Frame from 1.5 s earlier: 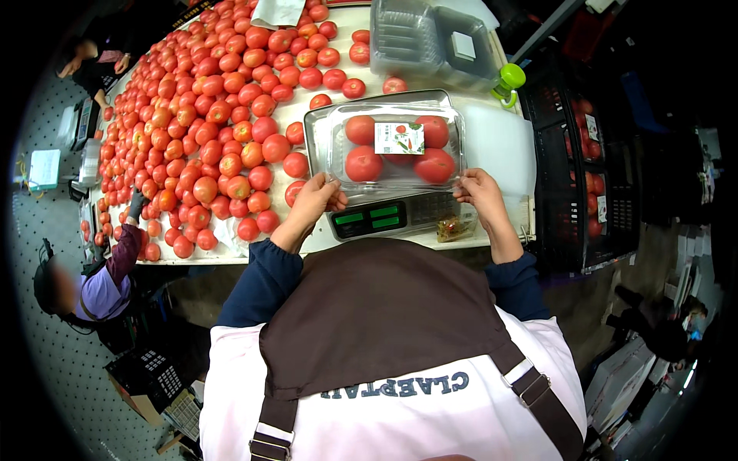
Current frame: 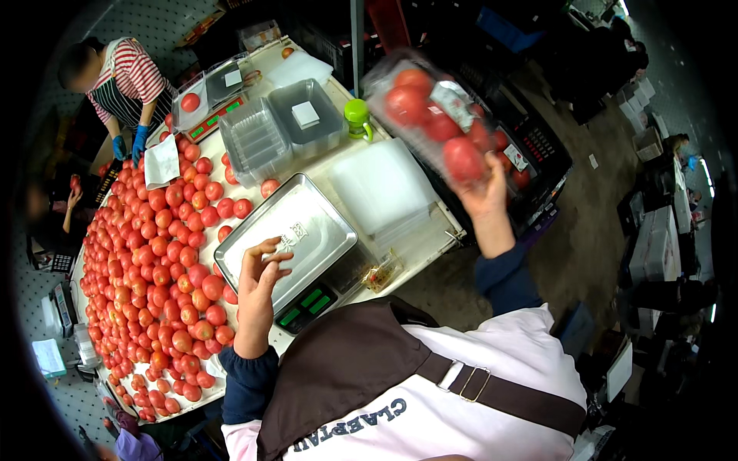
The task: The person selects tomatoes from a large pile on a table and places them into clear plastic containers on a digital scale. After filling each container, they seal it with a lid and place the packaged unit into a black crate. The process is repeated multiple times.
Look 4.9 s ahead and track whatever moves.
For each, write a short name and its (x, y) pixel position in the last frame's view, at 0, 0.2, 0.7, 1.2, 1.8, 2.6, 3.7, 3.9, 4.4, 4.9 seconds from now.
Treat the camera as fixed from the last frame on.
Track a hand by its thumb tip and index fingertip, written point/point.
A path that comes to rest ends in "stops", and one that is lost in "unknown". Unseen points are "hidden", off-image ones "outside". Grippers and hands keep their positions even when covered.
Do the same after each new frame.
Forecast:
clear clamshell box of tomatoes: (432, 118) (473, 101) (442, 88) (453, 92) stops
clear plastic clamshell box: hidden hidden hidden (274, 133) (218, 179) (256, 258) (252, 251) stops
white foam liner sheet: hidden hidden hidden hidden hidden (372, 185) (250, 246) (255, 248) (235, 271) (235, 271)
left hand: (271, 264)/(272, 248) (252, 284)/(255, 274) (253, 319)/(253, 313) (261, 330)/(260, 326) (266, 312)/(245, 305) (260, 323)/(251, 316) (276, 315)/(260, 303) (297, 302)/(281, 289) (228, 287)/(220, 282) (215, 283)/(204, 273)
right hand: (489, 152)/(473, 146) (509, 121)/(501, 119) (449, 82)/(455, 80) (283, 165)/(280, 161) (268, 200)/(258, 201) (383, 181)/(379, 179) (251, 264)/(247, 259) (253, 267)/(243, 258) (252, 253)/(245, 248) (287, 242)/(282, 242)

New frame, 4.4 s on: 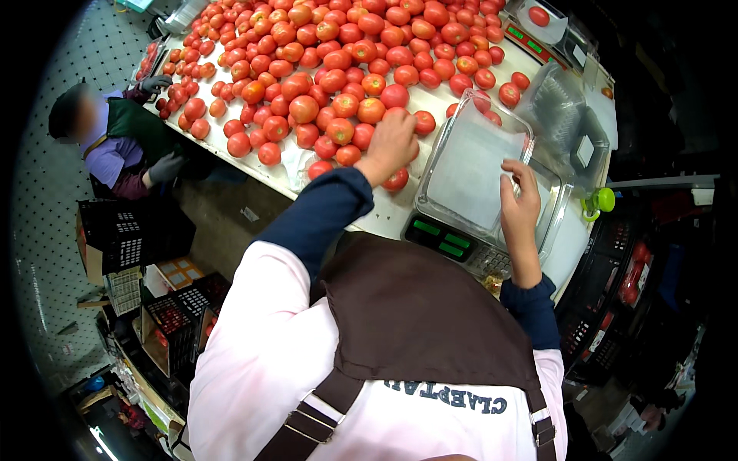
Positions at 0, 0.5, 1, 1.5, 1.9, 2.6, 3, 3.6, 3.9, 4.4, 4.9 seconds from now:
red tomato: (395, 119) (396, 104) (428, 155) (496, 162) (475, 151) stops
red tomato: (395, 179) (395, 179) (395, 179) (395, 179) (395, 179) (396, 175) (427, 192) (451, 190) stops
orange-red tomato: (303, 109) (303, 109) (303, 109) (303, 109) (303, 109) (303, 109) (303, 109) (303, 109) (303, 109) (304, 108) (386, 158)
left hand: (417, 142)/(417, 132) (404, 122)/(403, 102) (416, 118)/(438, 136) (465, 208)/(463, 182) (456, 235)/(458, 200) (401, 187)/(401, 163) (416, 155)/(439, 175) (326, 180)/(323, 180) (356, 181)/(349, 166) (320, 109)/(295, 96) (369, 131)/(399, 151)
right hand: (502, 177)/(503, 167) (528, 212)/(525, 206) (460, 188)/(473, 151) (475, 172)/(508, 151) (470, 169)/(491, 137) (490, 159)/(510, 140) (423, 209)/(441, 162) (459, 198)/(469, 172) (482, 199)/(484, 184) (496, 201)/(494, 193) (469, 197)/(473, 182)

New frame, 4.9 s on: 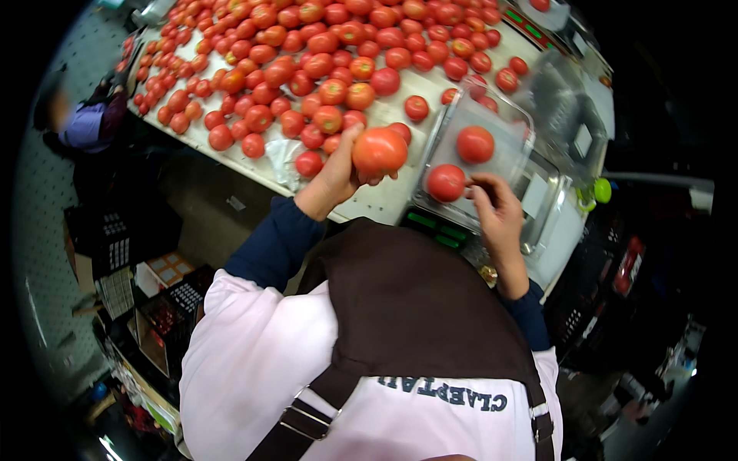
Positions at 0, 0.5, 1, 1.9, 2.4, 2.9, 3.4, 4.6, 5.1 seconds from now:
orange-red tomato: (379, 152) (494, 199) (479, 194) stops
orange-red tomato: (361, 96) (361, 96) (361, 96) (357, 95) (400, 126) (514, 128) (505, 132) stops
red tomato: (354, 121) (354, 121) (354, 121) (354, 121) (354, 121) (354, 121) (354, 121) (484, 108) (477, 110)
left hand: (361, 123)/(393, 142) (449, 205)/(457, 168) (443, 183)/(449, 153) (368, 96)/(366, 87) (393, 104)/(401, 106) (416, 124)/(420, 127) (363, 108)/(352, 99) (477, 121)/(488, 89) (416, 135)/(413, 127)
right hand: (468, 193)/(472, 177) (476, 213)/(506, 182) (490, 205)/(505, 174) (516, 207)/(513, 200) (496, 193)/(498, 181) (496, 141)/(521, 120) (533, 182)/(537, 175) (541, 211)/(544, 203) (552, 239)/(558, 236)

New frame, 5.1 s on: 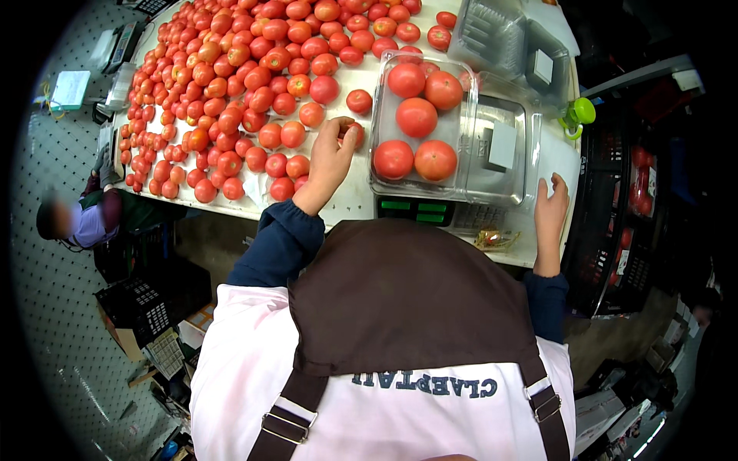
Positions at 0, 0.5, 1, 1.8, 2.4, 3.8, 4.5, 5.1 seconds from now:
clear plastic clamshell box: (423, 124) (444, 137) (469, 137) (460, 146) (477, 147) (628, 173) stops
clear plastic clamshell box: hidden hidden hidden hidden hidden (519, 48) (510, 44) (433, 122)
red tomato: (416, 118) (438, 133) (467, 145) (458, 154) hidden hidden hidden hidden
red tomato: (393, 159) (440, 177) (493, 175) (488, 174) (508, 192) hidden hidden hidden
orange-red tomato: (435, 160) (474, 163) (510, 143) (496, 139) (524, 155) hidden hidden hidden
orange-red tomato: (443, 90) (449, 94) (443, 105) (426, 119) (448, 120) hidden hidden hidden
red tomato: (406, 80) (412, 94) (427, 130) (413, 153) (432, 148) hidden hidden hidden
left hand: (356, 128)/(352, 121) (419, 171)/(419, 178) (408, 126)/(396, 115) (390, 163)/(388, 172) (434, 147)/(428, 132) (389, 181)/(392, 173) (379, 184)/(382, 180) (410, 193)/(413, 181)
right hand: (545, 180)/(552, 175) (534, 175)/(522, 157) (519, 186)/(530, 176) (506, 195)/(501, 202) (538, 185)/(529, 174) (502, 81)/(507, 62) (507, 51)/(505, 57) (486, 176)/(483, 167)

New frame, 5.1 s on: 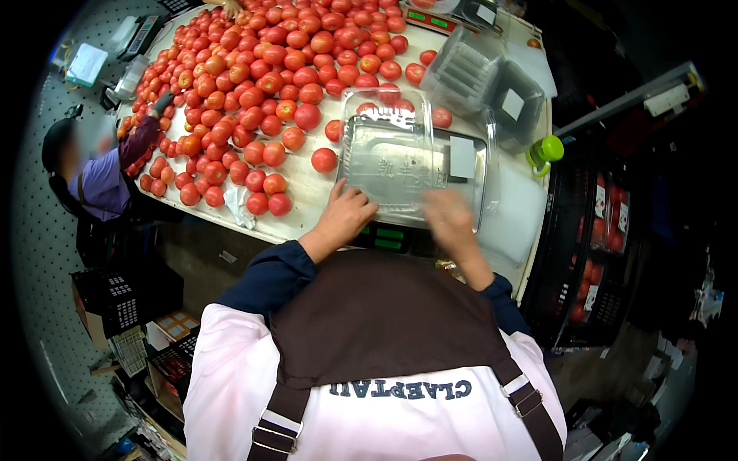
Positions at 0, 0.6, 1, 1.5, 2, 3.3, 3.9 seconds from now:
clear plastic clamshell box: (394, 152) (408, 161) (395, 162) (402, 156) (391, 156) stops
white foam liner sheet: (513, 213) (519, 213) (471, 165) (396, 152) stops
orange-red tomato: (255, 153) (255, 153) (255, 153) (255, 153) (255, 153) (280, 159) (310, 197)
red tomato: (273, 154) (273, 154) (273, 154) (273, 154) (273, 154) (309, 159) (321, 168)
left hand: (370, 217)/(374, 206) (366, 221)/(370, 204) (344, 215)/(345, 195) (385, 224)/(393, 201) (310, 188)/(308, 174) (320, 169)/(301, 154) (305, 151)/(335, 171)
right hand: (440, 205)/(438, 196) (515, 216)/(515, 216) (466, 173)/(469, 170) (389, 168)/(390, 136) (448, 187)/(449, 173) (435, 198)/(430, 193) (345, 201)/(340, 152)

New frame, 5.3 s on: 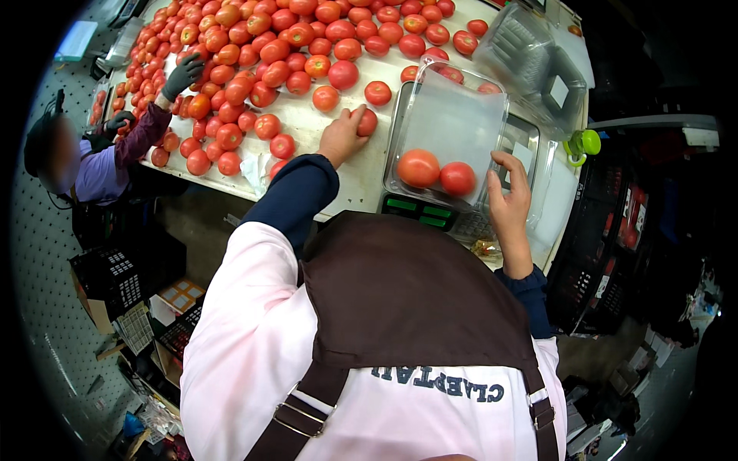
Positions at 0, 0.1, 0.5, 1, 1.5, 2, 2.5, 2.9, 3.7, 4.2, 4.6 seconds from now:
red tomato: (364, 121) (355, 116) (410, 159) (481, 146) (464, 145) stops
small orange-red tomato: hidden (344, 149) (371, 192) (431, 132) stops
red tomato: (268, 126) (268, 126) (268, 126) (268, 126) (268, 126) (270, 123) (343, 115) (486, 172) (468, 106) stops
orange-red tomato: (326, 98) (326, 98) (326, 98) (326, 98) (326, 98) (326, 98) (326, 98) (326, 97) (437, 91) (431, 93) (430, 89)
left hand: (365, 135)/(362, 105) (363, 123)/(349, 105) (393, 131)/(413, 167) (443, 142)/(431, 115) (375, 139)/(372, 129) (280, 122)/(259, 119) (322, 95)/(354, 111) (347, 102)/(341, 95) (439, 106)/(450, 74) (328, 143)/(328, 136) (400, 146)/(395, 147)
right hand: (492, 174)/(497, 158) (499, 174)/(502, 159) (416, 182)/(426, 131) (465, 157)/(483, 129) (458, 156)/(468, 128) (476, 152)/(486, 131) (481, 167)/(482, 152) (496, 171)/(488, 150) (478, 123)/(489, 94) (549, 210)/(554, 201) (573, 196)/(559, 190)

